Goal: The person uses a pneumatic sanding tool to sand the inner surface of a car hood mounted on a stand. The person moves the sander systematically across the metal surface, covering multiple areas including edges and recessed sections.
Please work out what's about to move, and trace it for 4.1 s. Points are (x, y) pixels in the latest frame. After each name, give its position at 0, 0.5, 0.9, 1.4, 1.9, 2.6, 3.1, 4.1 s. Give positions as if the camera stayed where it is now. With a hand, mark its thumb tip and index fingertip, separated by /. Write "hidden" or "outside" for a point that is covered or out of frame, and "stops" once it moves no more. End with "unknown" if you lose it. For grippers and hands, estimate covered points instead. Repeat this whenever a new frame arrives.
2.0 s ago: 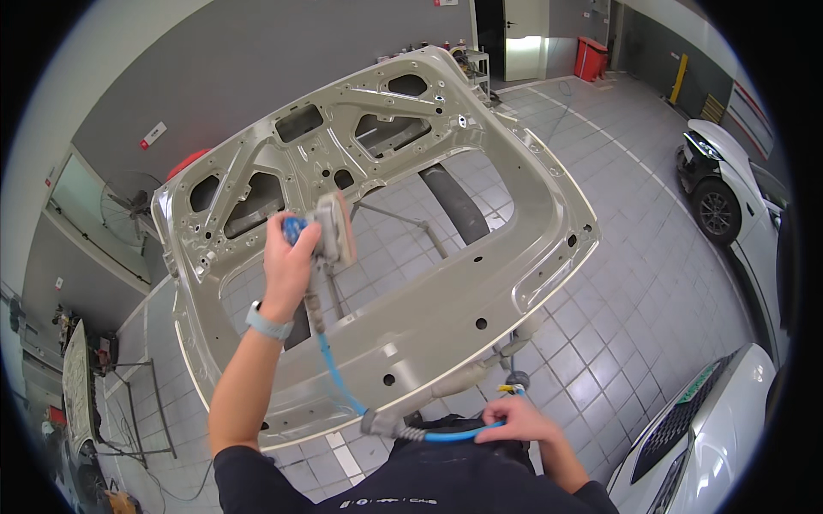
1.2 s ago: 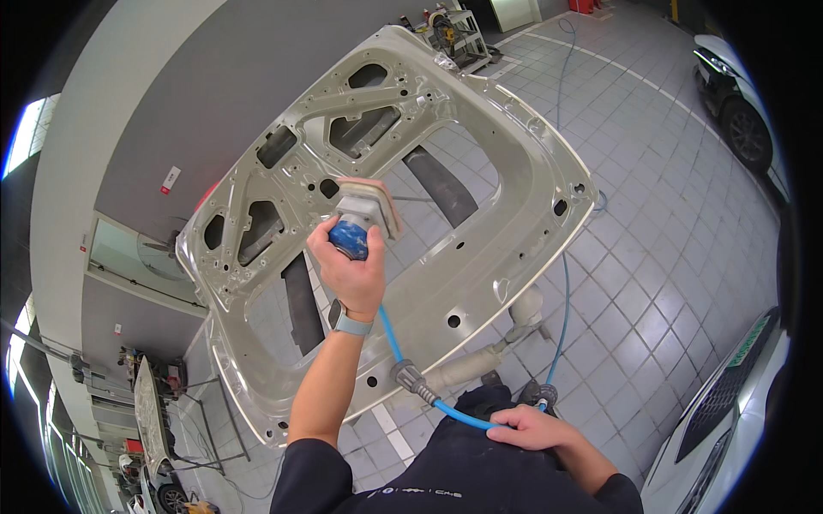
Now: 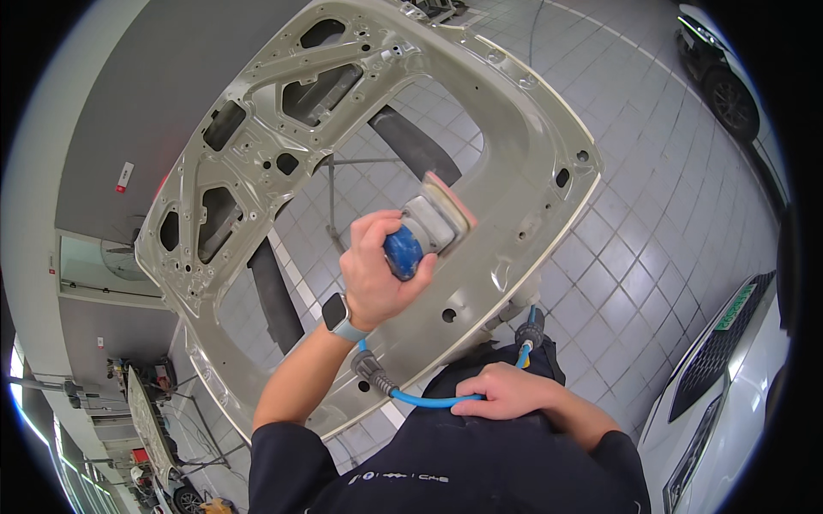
blue and grey pneumatic sander: (426, 229) (441, 224) (459, 223) (509, 221) (509, 227) (532, 109) (516, 101) (429, 41)
blue air hose: (440, 403) (465, 402) (472, 398) (492, 386) (506, 379) (533, 299) (643, 206) (512, 44)
left hand: (427, 255)/(396, 220) (441, 251)/(416, 212) (455, 250)/(442, 210) (509, 236)/(500, 205) (510, 245)/(502, 214) (537, 121)/(525, 101) (524, 107)/(500, 92) (441, 50)/(428, 37)
right hand: (456, 413)/(471, 409) (485, 408)/(491, 403) (494, 400)/(500, 395) (514, 389)/(512, 386) (528, 378)/(524, 375) (553, 307)/(547, 313) (658, 197)/(648, 207) (507, 46)/(467, 30)

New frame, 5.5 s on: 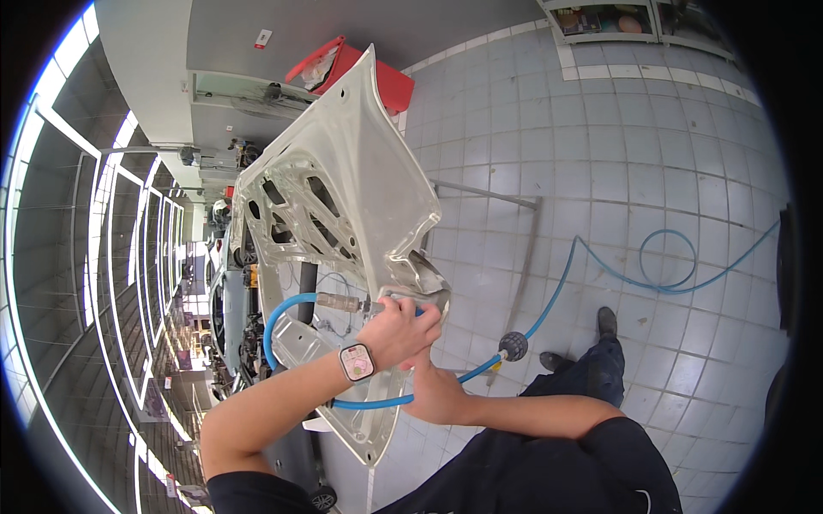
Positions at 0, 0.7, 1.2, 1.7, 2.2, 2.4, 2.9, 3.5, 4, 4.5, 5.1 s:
blue and grey pneumatic sander: (409, 311) (406, 322) (384, 342) (383, 355) (379, 296) (385, 343) (377, 371) (373, 403) (365, 446) (380, 389) (374, 429)
blue air hose: (390, 402) (384, 409) (378, 428) (407, 439) (402, 395) (407, 430) (398, 448) (395, 471) (387, 494) (390, 459) (390, 482)
left hand: (412, 349)/(423, 321) (413, 354)/(417, 336) (396, 378)/(401, 354) (396, 376)/(393, 355) (392, 319)/(381, 303) (397, 365)/(387, 348) (393, 387)/(385, 370) (382, 421)/(380, 403) (373, 457)/(370, 448) (392, 403)/(382, 391) (383, 445)/(373, 429)
right hand: (401, 401)/(418, 346) (394, 412)/(406, 366) (392, 428)/(402, 382) (425, 427)/(409, 365) (417, 382)/(398, 307) (421, 417)/(399, 353) (414, 436)/(400, 377) (407, 464)/(392, 412) (398, 491)/(383, 459) (400, 453)/(382, 395) (401, 480)/(375, 440)

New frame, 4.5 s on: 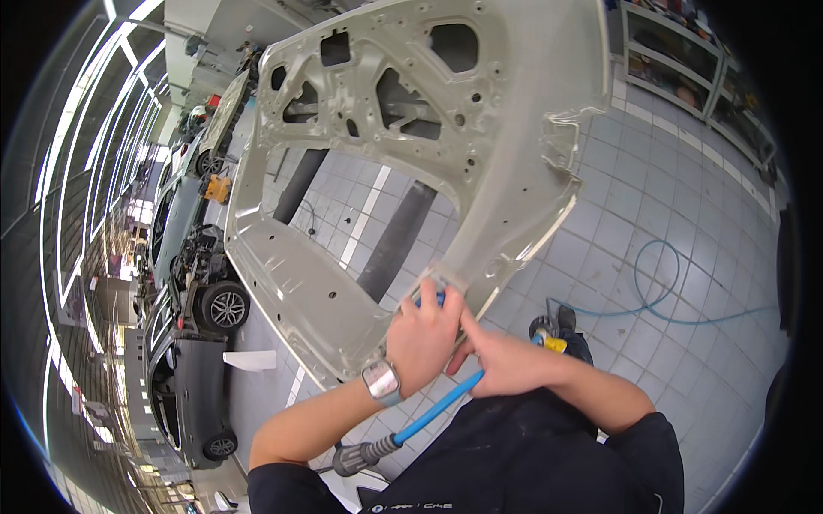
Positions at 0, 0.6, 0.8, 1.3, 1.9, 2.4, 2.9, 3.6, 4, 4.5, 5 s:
blue and grey pneumatic sander: (437, 294) (396, 358) (395, 379) (469, 294) (541, 218) (533, 222) (541, 214) (550, 193) (499, 188) (523, 191) (510, 251)
blue air hose: (450, 398) (414, 439) (407, 479) (441, 443) (480, 407) (504, 404) (503, 395) (500, 412) (498, 411) (489, 397) (476, 408)
left hand: (449, 317)/(444, 296) (402, 384)/(396, 358) (392, 391)/(391, 364) (467, 301)/(465, 272) (546, 214)/(531, 189) (542, 219)/(524, 192) (547, 213)/(530, 185) (560, 210)/(544, 173) (500, 219)/(512, 189) (514, 227)/(528, 200) (499, 276)/(512, 241)
right hand: (470, 389)/(453, 298) (431, 437)/(398, 374) (422, 472)/(382, 438) (459, 440)/(439, 413) (498, 407)/(479, 381) (523, 399)/(502, 376) (522, 394)/(506, 369) (527, 406)/(509, 383) (521, 409)/(511, 388) (515, 411)/(501, 398) (506, 414)/(494, 404)

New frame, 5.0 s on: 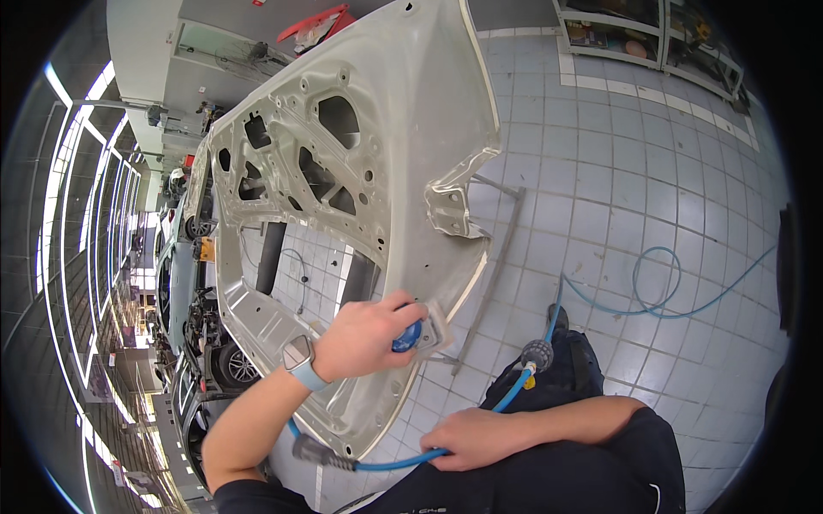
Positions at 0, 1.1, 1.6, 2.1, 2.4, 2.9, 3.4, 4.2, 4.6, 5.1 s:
blue and grey pneumatic sander: (418, 330) (406, 315) (442, 295) (440, 296) (423, 318) (402, 360) (399, 359) (392, 403) (390, 398) (399, 368)
blue air hose: (414, 460) (323, 429) (358, 488) (389, 496) (398, 502) (393, 510) (386, 506) outside outside (398, 511)
left hand: (411, 355)/(419, 321) (395, 340)/(417, 338) (434, 311)/(442, 280) (443, 299)/(437, 275) (429, 320)/(414, 299) (404, 369)/(398, 346) (403, 363)/(400, 343) (395, 404)/(390, 384) (393, 402)/(389, 381) (408, 376)/(395, 356)
right hand: (439, 464)/(433, 454) (366, 451)/(335, 424) (410, 492)/(379, 485) (439, 493)/(417, 493) (445, 494)/(420, 496) (429, 503)/(404, 505) (421, 503)/(389, 501) (416, 512)/(389, 511) (417, 512)/(387, 510) (426, 508)/(401, 504)

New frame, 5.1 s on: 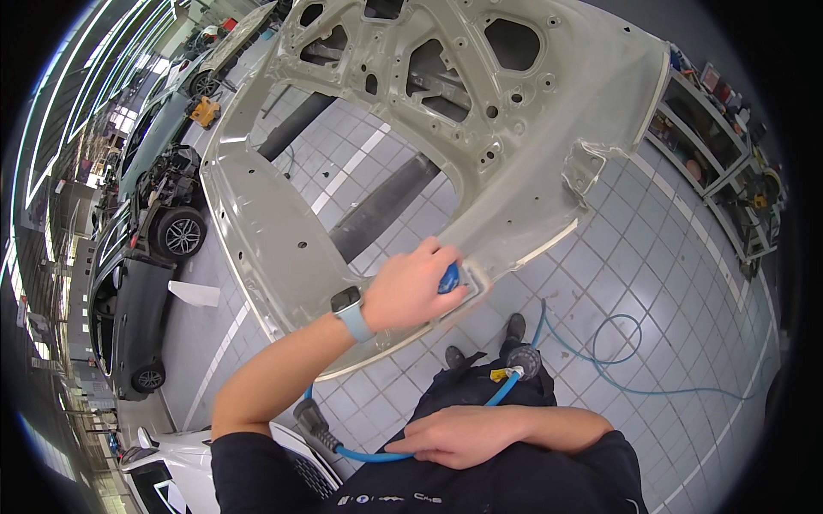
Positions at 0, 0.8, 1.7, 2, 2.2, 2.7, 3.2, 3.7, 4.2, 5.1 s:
blue and grey pneumatic sander: (453, 283) (418, 313) (358, 353) (341, 362) (381, 347) (356, 351) (324, 367) (382, 345) (340, 341) (341, 352)
blue air hose: (383, 457) (359, 454) (307, 450) (310, 459) (315, 459) (313, 462) (300, 461) (298, 450) (273, 415) (232, 367)
left hand: (461, 296)/(453, 269) (424, 323)/(418, 295) (356, 366)/(357, 340) (342, 374)/(341, 349) (374, 360)/(375, 334) (357, 355)/(358, 332) (325, 374)/(323, 354) (379, 358)/(376, 333) (326, 352)/(341, 353) (323, 354)/(333, 357)
right hand: (424, 460)/(388, 449) (399, 454)/(367, 445) (338, 458)/(316, 444) (339, 466)/(321, 454) (341, 467)/(319, 453) (341, 466)/(314, 453) (326, 466)/(310, 454) (321, 461)/(304, 446) (290, 435)/(282, 416) (240, 388)/(243, 375)

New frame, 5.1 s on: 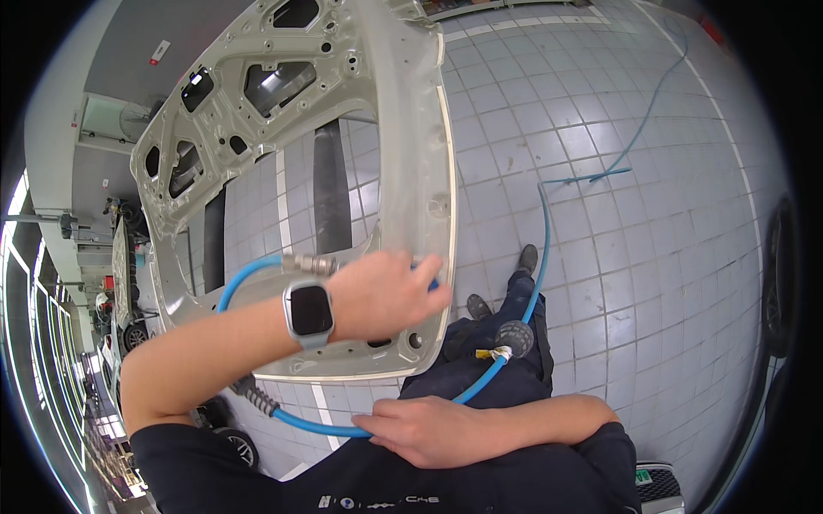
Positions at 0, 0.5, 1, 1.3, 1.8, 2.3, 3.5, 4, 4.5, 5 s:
blue and grey pneumatic sander: (422, 276) (418, 250) (422, 151) (410, 105) (419, 177) (419, 315) (432, 319) (385, 302) (363, 289) (384, 280)
blue air hose: (343, 432) (348, 414) (367, 326) (374, 272) (336, 373) (307, 450) (281, 417) (301, 436) (302, 436) (275, 406)
left hand: (412, 305)/(421, 290) (401, 285)/(424, 259) (402, 182)/(426, 151) (400, 127)/(419, 98) (403, 198)/(428, 169) (393, 332)/(425, 315) (419, 324)/(436, 304) (377, 310)/(386, 279) (361, 304)/(356, 281) (379, 290)/(380, 266)
right hand: (378, 445)/(365, 427) (385, 429)/(362, 407) (413, 348)/(387, 320) (422, 294)/(407, 278) (372, 399)/(357, 376) (331, 467)/(318, 448) (294, 436)/(293, 420) (320, 452)/(317, 439) (319, 448)/(321, 440) (287, 422)/(290, 412)

